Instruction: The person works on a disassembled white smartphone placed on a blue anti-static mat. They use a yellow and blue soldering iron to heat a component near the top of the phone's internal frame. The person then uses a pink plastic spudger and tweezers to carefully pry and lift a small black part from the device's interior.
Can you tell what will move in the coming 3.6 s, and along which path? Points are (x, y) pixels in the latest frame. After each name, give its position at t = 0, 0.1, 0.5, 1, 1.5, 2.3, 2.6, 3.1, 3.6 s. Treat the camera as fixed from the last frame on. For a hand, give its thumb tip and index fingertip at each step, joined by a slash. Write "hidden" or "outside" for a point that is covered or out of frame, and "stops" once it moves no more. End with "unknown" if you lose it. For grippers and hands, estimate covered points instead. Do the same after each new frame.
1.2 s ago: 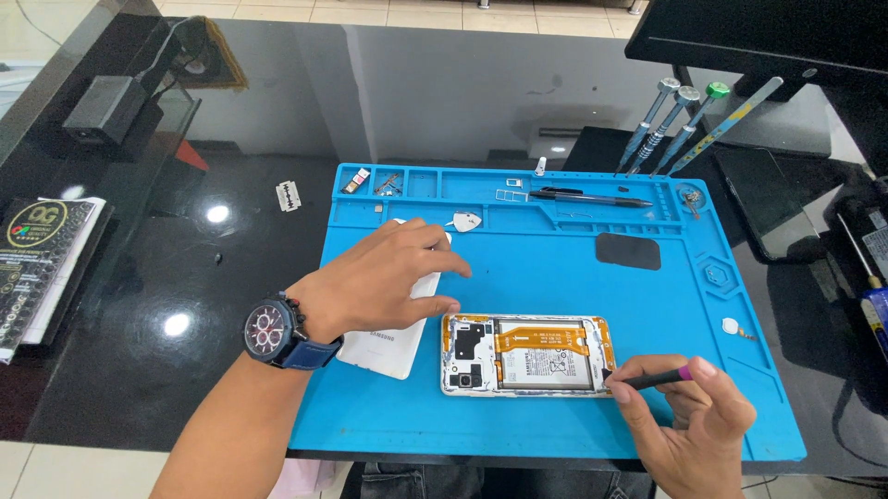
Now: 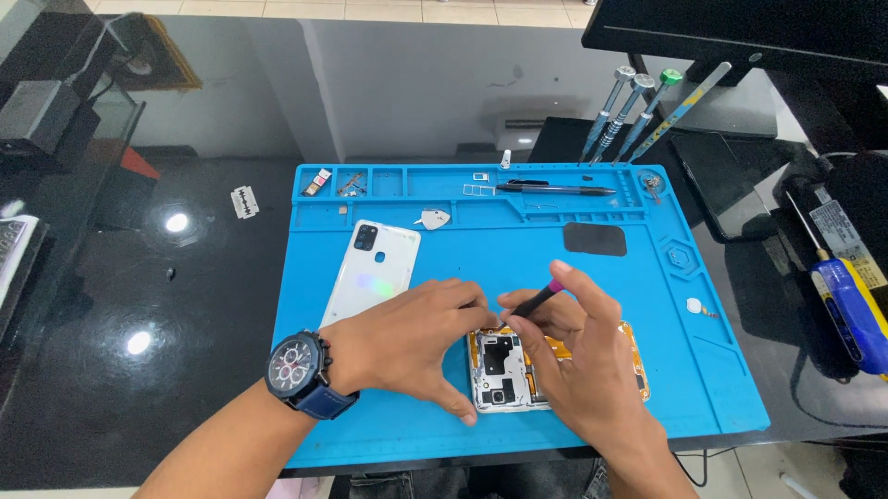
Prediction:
black precision tool with pink cap: (533, 302) (524, 301) (520, 304) (516, 305) (513, 305) (504, 309) (511, 299) (513, 303) (517, 304)
left hand: (474, 428)/(498, 328) (472, 422)/(496, 326) (470, 412)/(491, 326) (470, 411)/(492, 327) (470, 410)/(494, 326) (474, 411)/(490, 333) (473, 411)/(492, 330) (469, 411)/(490, 318) (436, 283)/(451, 223)
right hand: (517, 329)/(557, 272) (509, 327)/(547, 269) (505, 329)/(540, 276) (502, 329)/(536, 275) (502, 328)/(531, 276) (490, 328)/(511, 274) (500, 324)/(518, 273) (500, 318)/(520, 273) (501, 321)/(534, 273)

